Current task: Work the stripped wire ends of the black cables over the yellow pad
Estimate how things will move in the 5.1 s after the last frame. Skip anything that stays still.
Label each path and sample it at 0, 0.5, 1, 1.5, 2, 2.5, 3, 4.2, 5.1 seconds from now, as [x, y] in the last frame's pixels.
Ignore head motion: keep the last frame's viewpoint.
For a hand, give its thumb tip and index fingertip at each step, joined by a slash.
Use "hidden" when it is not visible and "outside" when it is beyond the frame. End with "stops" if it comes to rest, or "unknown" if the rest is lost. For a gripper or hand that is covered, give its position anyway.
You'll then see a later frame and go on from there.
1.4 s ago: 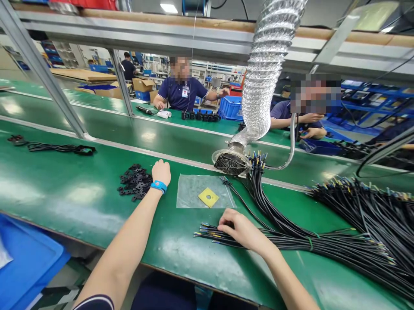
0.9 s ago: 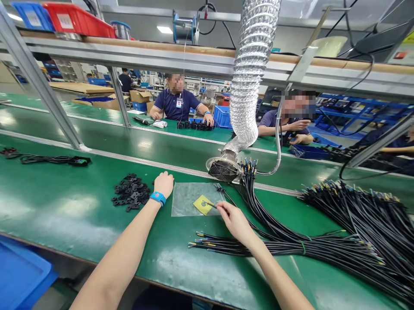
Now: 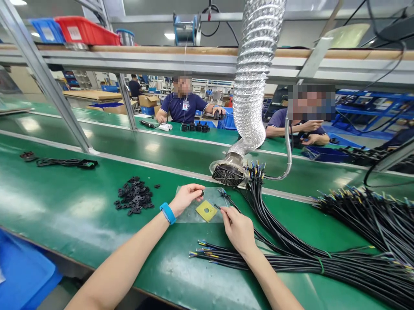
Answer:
black cable with stripped ends: [222, 209] [222, 206] [221, 211] [223, 215] [223, 210] [222, 212] [233, 205] [234, 204] hidden
black cable with stripped ends: hidden hidden hidden hidden hidden hidden hidden [227, 216] [223, 208]
small black plastic clip: [201, 193] [210, 195] [215, 206] [219, 213] [218, 208] [218, 210] [223, 194] [225, 194] hidden
small black plastic clip: [157, 186] [157, 186] [157, 186] [157, 186] [157, 186] [157, 186] hidden [158, 169] [205, 190]
left hand: [204, 190]/[205, 189] [212, 196]/[212, 195] [215, 207]/[218, 203] [216, 212]/[226, 203] [217, 209]/[218, 186] [219, 213]/[222, 189] [160, 181]/[162, 183] [163, 165]/[162, 165] [206, 191]/[206, 186]
right hand: [223, 210]/[217, 209] [226, 209]/[218, 209] [224, 211]/[220, 211] [223, 211]/[220, 221] [223, 210]/[219, 213] [221, 209]/[218, 217] [237, 208]/[237, 206] [222, 212]/[221, 217] [227, 208]/[220, 210]

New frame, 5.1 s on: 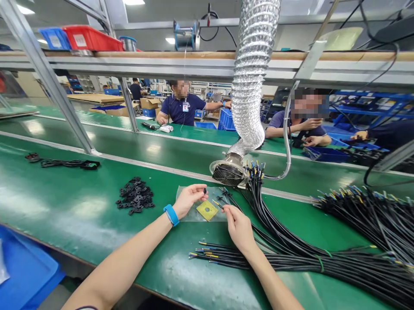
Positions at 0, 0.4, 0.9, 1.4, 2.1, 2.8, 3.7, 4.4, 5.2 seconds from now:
black cable with stripped ends: [223, 208] [224, 208] [226, 210] [224, 211] [224, 212] [226, 210] [235, 210] [236, 201] hidden
small black plastic clip: [205, 190] [214, 199] [214, 200] [218, 206] [219, 209] [221, 208] [227, 201] [229, 194] hidden
left hand: [206, 192]/[206, 186] [215, 200]/[216, 195] [214, 203]/[216, 198] [219, 209]/[220, 204] [218, 211]/[220, 198] [221, 215]/[222, 194] [211, 200]/[211, 187] [205, 198]/[208, 193] [157, 188]/[156, 191]
right hand: [227, 208]/[220, 210] [225, 207]/[220, 211] [226, 207]/[220, 211] [225, 210]/[221, 211] [223, 211]/[219, 212] [224, 210]/[220, 214] [231, 209]/[235, 201] [230, 212]/[233, 208] [224, 213]/[219, 212]

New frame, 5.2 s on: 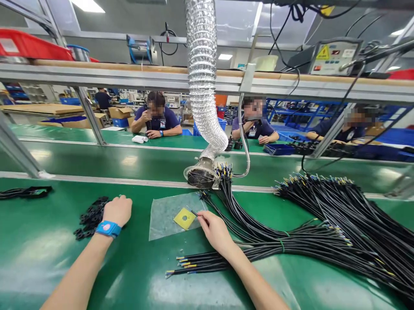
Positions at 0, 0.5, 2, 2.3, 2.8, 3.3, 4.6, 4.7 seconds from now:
small black plastic clip: hidden hidden [190, 201] [190, 203] [189, 205] [193, 209] [196, 212] [196, 212]
left hand: [128, 205]/[128, 208] [132, 201]/[133, 203] [192, 205]/[192, 196] [191, 206]/[194, 199] [189, 205]/[194, 202] [194, 208]/[197, 205] [193, 211]/[194, 197] [196, 212]/[196, 206]

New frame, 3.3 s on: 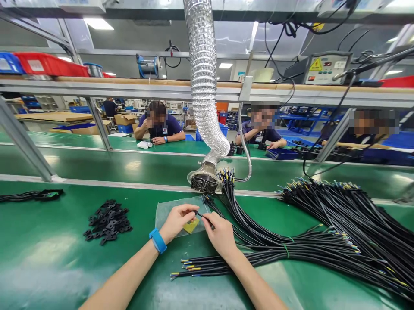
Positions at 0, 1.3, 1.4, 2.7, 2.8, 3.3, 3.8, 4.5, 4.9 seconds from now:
black cable with stripped ends: [204, 218] [204, 217] [203, 217] [214, 210] [213, 212] [215, 209] hidden hidden hidden
black cable with stripped ends: hidden hidden hidden hidden hidden hidden [198, 263] [202, 219] [202, 222]
small black plastic clip: [197, 213] [199, 215] [200, 216] [207, 201] [207, 203] [207, 201] hidden hidden hidden
left hand: [198, 212]/[200, 208] [197, 214]/[198, 200] [199, 215]/[200, 209] [184, 200]/[183, 198] [180, 196]/[179, 195] [131, 203]/[132, 206] [131, 220]/[132, 220] [130, 218]/[129, 221] [137, 209]/[136, 212]
right hand: [205, 216]/[201, 217] [202, 218]/[199, 221] [202, 218]/[199, 222] [214, 208]/[212, 202] [212, 211]/[211, 202] [215, 216]/[213, 216] [198, 274]/[198, 264] [199, 218]/[194, 220] [202, 221]/[200, 225]

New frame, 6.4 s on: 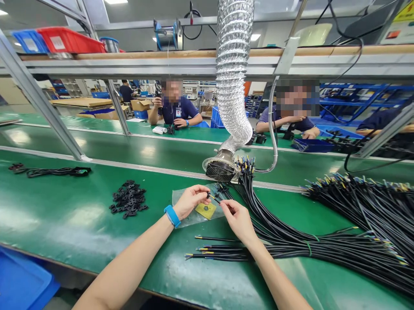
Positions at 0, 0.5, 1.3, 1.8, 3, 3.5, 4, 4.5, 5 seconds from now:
black cable with stripped ends: [221, 203] [221, 204] [221, 203] [220, 206] [218, 206] [229, 201] [228, 198] hidden hidden
black cable with stripped ends: hidden hidden hidden hidden hidden hidden [211, 243] [211, 242] [217, 210]
small black plastic clip: [208, 195] [208, 193] [209, 196] [215, 203] [215, 205] [218, 192] [219, 189] hidden hidden
left hand: [210, 193]/[209, 191] [209, 192]/[209, 189] [211, 197]/[211, 194] [216, 203]/[213, 200] [218, 210]/[217, 188] [168, 180]/[170, 181] [149, 187]/[149, 189] [165, 189]/[168, 187] [168, 188]/[173, 187]
right hand: [221, 202]/[218, 205] [221, 204]/[218, 208] [222, 203]/[218, 207] [222, 205]/[219, 208] [218, 203]/[217, 213] [224, 202]/[224, 198] [212, 241]/[215, 245] [210, 235]/[214, 240] [217, 210]/[214, 212]

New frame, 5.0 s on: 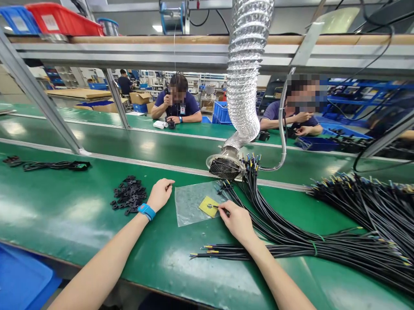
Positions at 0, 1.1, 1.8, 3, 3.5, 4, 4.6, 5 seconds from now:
black cable with stripped ends: [221, 208] [228, 202] [225, 204] [223, 208] [221, 207] [223, 205] [236, 204] [232, 203]
small black plastic clip: [171, 184] [217, 193] [219, 201] [220, 206] [218, 206] [218, 204] [219, 194] [218, 193]
left hand: [171, 185]/[175, 184] [218, 195]/[220, 188] [218, 202]/[226, 198] [218, 209]/[228, 194] [221, 206]/[220, 193] [220, 208]/[223, 194] [215, 202]/[216, 200] [168, 183]/[167, 183]
right hand: [221, 208]/[218, 210] [228, 201]/[223, 205] [227, 204]/[221, 208] [222, 205]/[219, 214] [220, 208]/[217, 209] [219, 207]/[218, 209] [236, 198]/[237, 193] [215, 245]/[218, 240]

